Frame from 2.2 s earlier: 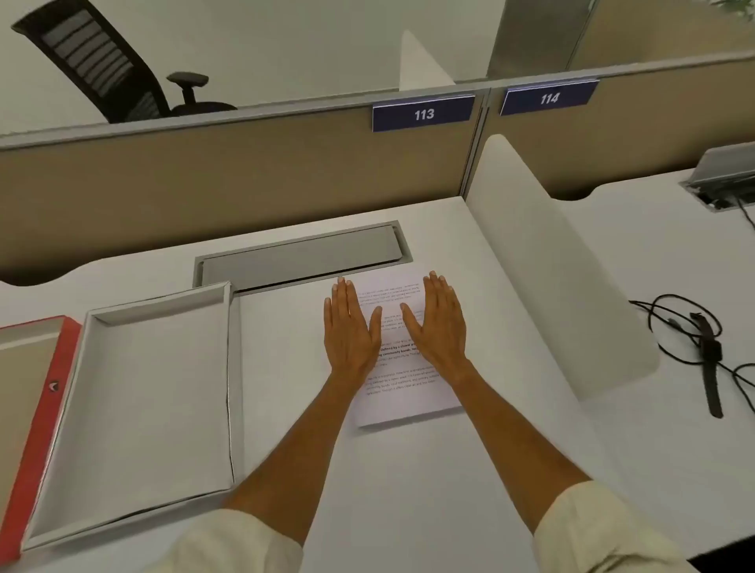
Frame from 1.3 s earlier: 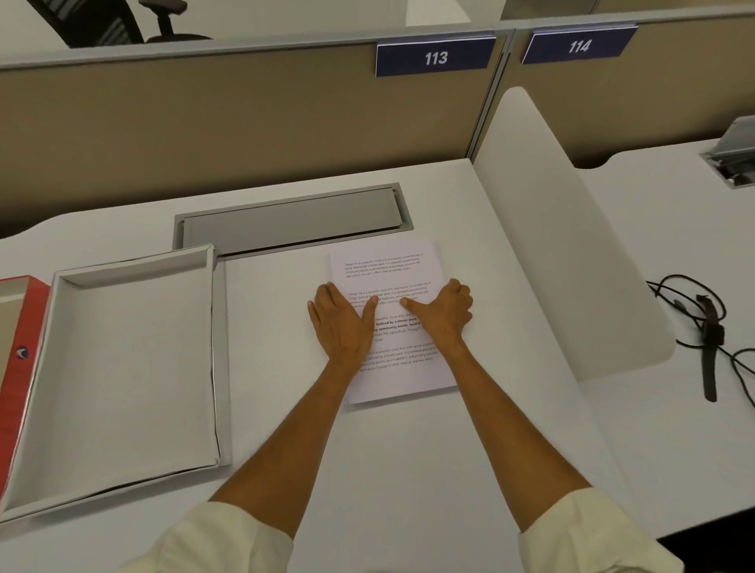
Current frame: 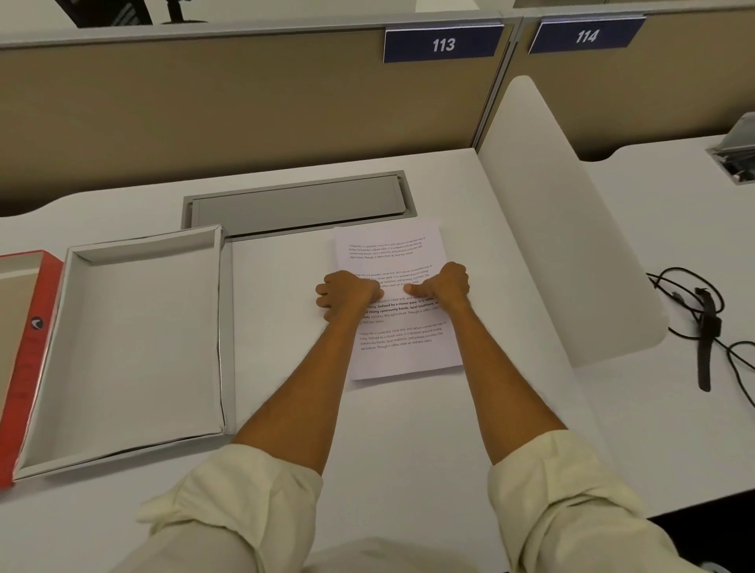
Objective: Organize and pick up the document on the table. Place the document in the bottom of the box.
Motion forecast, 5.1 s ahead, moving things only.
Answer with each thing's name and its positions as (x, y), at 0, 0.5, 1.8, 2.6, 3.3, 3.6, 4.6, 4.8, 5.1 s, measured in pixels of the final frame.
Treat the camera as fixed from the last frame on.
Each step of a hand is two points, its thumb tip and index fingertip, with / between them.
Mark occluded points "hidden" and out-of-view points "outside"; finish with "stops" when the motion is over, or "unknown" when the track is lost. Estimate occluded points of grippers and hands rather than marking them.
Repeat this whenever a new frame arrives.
stack of printed white paper: (396, 295) (396, 294) (406, 261) (404, 266) (395, 252) (380, 256) (211, 304) (166, 314) (102, 326)
left hand: (381, 291)/(342, 284) (378, 292)/(353, 287) (370, 270)/(343, 263) (382, 271)/(338, 249) (374, 255)/(341, 238) (359, 245)/(325, 232) (197, 289)/(175, 279) (158, 298)/(137, 287) (97, 314)/(81, 304)
right hand: (402, 286)/(437, 280) (407, 289)/(434, 283) (435, 258)/(462, 246) (412, 270)/(466, 244) (410, 251)/(455, 241) (398, 248)/(447, 238) (249, 284)/(298, 267) (208, 294)/(260, 276) (146, 306)/(198, 286)

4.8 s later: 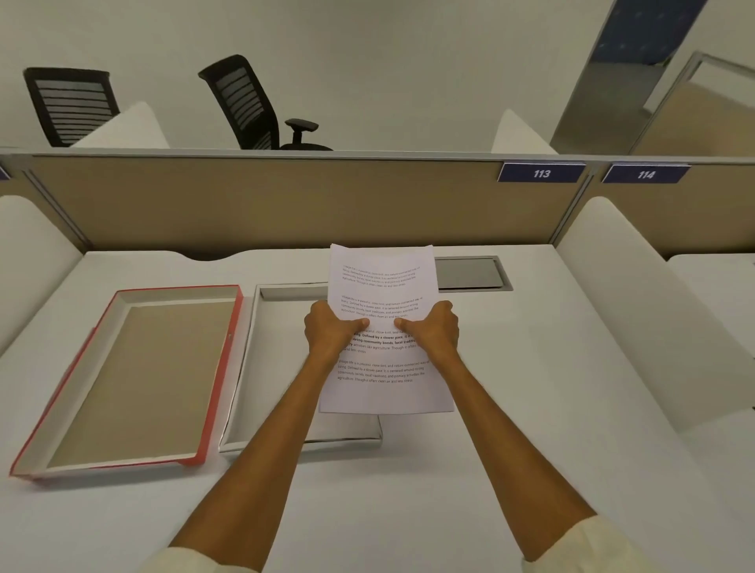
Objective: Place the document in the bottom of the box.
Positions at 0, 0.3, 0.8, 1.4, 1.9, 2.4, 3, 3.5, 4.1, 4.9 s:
stack of printed white paper: (383, 326) (334, 331) (304, 340) (302, 349) (303, 349) (306, 352) (304, 353) (304, 353) (304, 352) (296, 347)
left hand: (365, 317)/(345, 310) (316, 325)/(299, 319) (282, 336)/(277, 325) (283, 341)/(279, 334) (284, 343)/(280, 336) (282, 350)/(272, 342) (283, 351)/(267, 338) (283, 352)/(263, 341) (283, 358)/(264, 346) (305, 391)/(311, 395)
right hand: (397, 319)/(429, 312) (348, 324)/(379, 316) (328, 335)/(338, 329) (332, 339)/(332, 340) (331, 340)/(332, 340) (337, 347)/(339, 348) (341, 348)/(349, 342) (340, 351)/(349, 345) (343, 356)/(353, 348) (323, 304)/(322, 290)

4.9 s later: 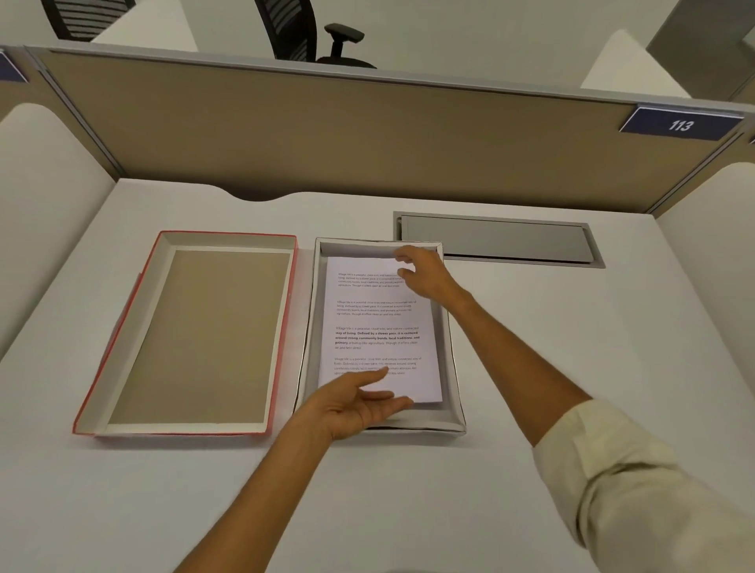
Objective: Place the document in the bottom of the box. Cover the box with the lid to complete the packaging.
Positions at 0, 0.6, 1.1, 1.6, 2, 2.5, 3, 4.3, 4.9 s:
left hand: (393, 380)/(392, 379) (391, 387)/(387, 380) (392, 393)/(388, 387) (391, 393)/(386, 385) (389, 391)/(385, 382) (387, 396)/(386, 387) (284, 319)/(277, 301) (132, 339)/(119, 331) (89, 318)/(87, 304)
right hand: (400, 272)/(398, 253) (390, 259)/(376, 251) (388, 264)/(373, 259) (387, 266)/(374, 257) (386, 266)/(373, 256) (388, 262)/(373, 252) (332, 277)/(334, 258) (279, 344)/(277, 329) (272, 336)/(273, 323)

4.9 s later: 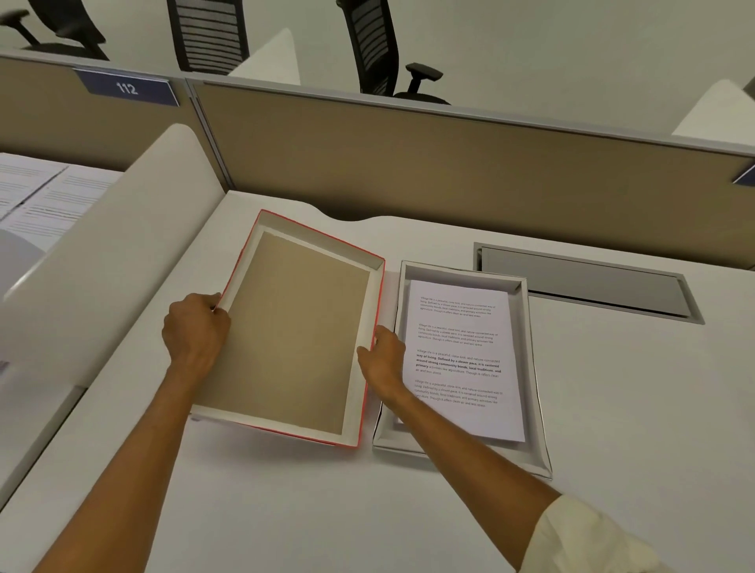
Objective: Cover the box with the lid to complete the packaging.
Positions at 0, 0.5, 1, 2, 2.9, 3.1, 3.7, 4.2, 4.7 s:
red cardboard box lid: (295, 328) (310, 326) (322, 330) (379, 299) (468, 323) (471, 340) (467, 359) (465, 359) (470, 362)
left hand: (213, 312)/(211, 299) (236, 292)/(237, 292) (281, 279)/(275, 277) (318, 301)/(321, 304) (389, 320)/(392, 321) (399, 328)/(395, 321) (402, 343)/(393, 328) (403, 344)/(389, 328) (448, 343)/(427, 308)
right hand: (362, 349)/(362, 337) (290, 275)/(293, 293) (281, 258)/(287, 266) (408, 256)/(402, 255) (582, 290)/(542, 309) (573, 321)/(544, 335) (552, 351)/(543, 347) (545, 351)/(539, 350) (504, 351)/(530, 321)

